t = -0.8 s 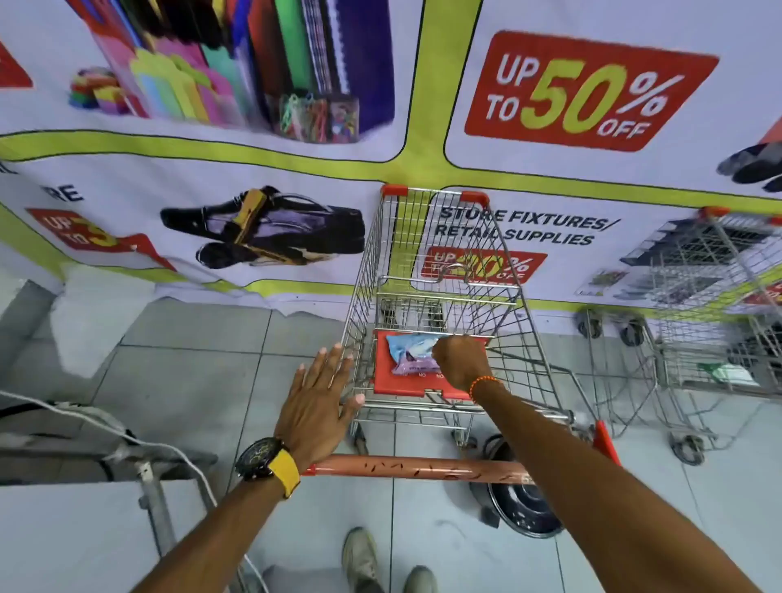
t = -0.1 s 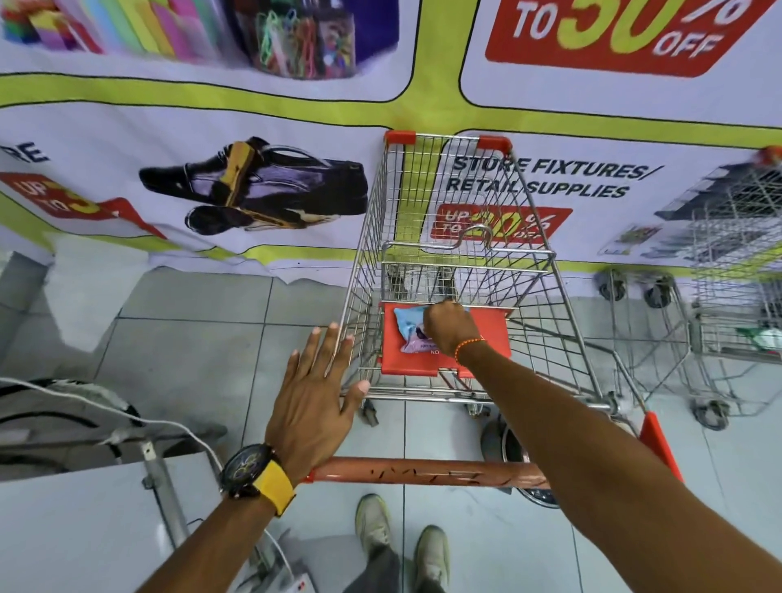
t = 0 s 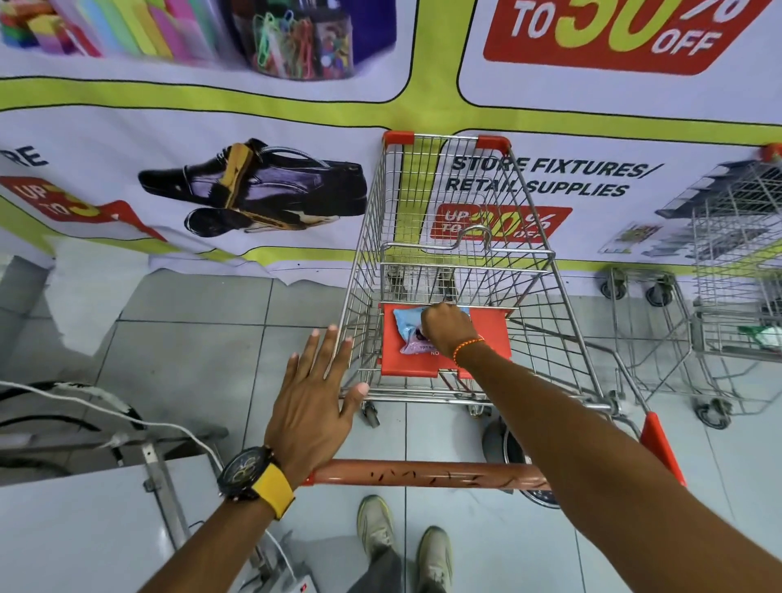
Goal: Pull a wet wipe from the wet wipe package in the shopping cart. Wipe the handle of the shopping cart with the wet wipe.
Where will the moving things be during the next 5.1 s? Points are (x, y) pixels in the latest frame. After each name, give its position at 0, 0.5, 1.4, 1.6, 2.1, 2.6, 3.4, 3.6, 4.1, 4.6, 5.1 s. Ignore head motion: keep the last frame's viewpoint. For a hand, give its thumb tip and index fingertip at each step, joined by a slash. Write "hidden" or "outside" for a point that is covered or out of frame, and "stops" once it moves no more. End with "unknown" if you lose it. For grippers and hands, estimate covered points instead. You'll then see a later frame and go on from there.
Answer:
white wet wipe: hidden hidden (438, 322) (445, 314) (429, 363) (442, 455) (416, 482) (438, 490) (504, 477) (663, 489) (441, 478)
left hand: (362, 384)/(346, 335) (362, 385)/(345, 336) (363, 386)/(346, 337) (364, 387)/(346, 338) (417, 366)/(410, 343) (395, 434)/(411, 430) (387, 460)/(371, 456) (338, 416)/(345, 406) (317, 395)/(328, 363) (325, 402)/(333, 368) (319, 406)/(329, 373)
right hand: (431, 325)/(436, 321) (422, 329)/(434, 316) (459, 303)/(456, 313) (478, 291)/(470, 301) (473, 337)/(462, 338) (492, 444)/(480, 412) (473, 461)/(471, 428) (380, 498)/(370, 472) (414, 472)/(414, 449) (590, 474)/(577, 450) (356, 479)/(354, 459)

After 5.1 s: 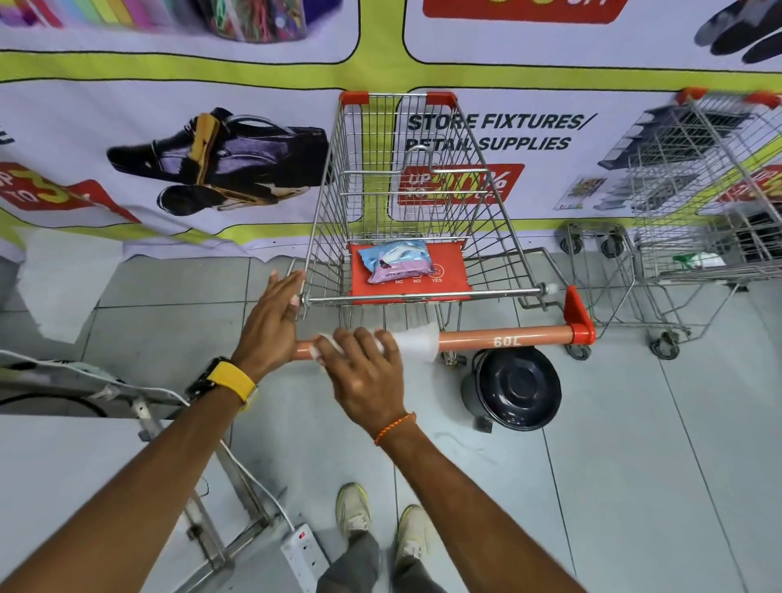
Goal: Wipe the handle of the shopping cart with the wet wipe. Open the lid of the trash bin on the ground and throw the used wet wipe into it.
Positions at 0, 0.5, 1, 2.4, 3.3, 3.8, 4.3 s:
white wet wipe: (401, 344) (584, 332) (403, 347) (636, 335) (664, 417) (655, 413) (607, 379)
left hand: (294, 297)/(301, 273) (298, 301)/(304, 275) (299, 299)/(300, 278) (365, 304)/(360, 260) (629, 324)/(613, 291) stops
right hand: (330, 349)/(326, 334) (523, 330)/(513, 319) (324, 350)/(323, 336) (663, 347)/(647, 317) (678, 430)/(674, 416) (652, 422)/(655, 424) (627, 413)/(621, 391)

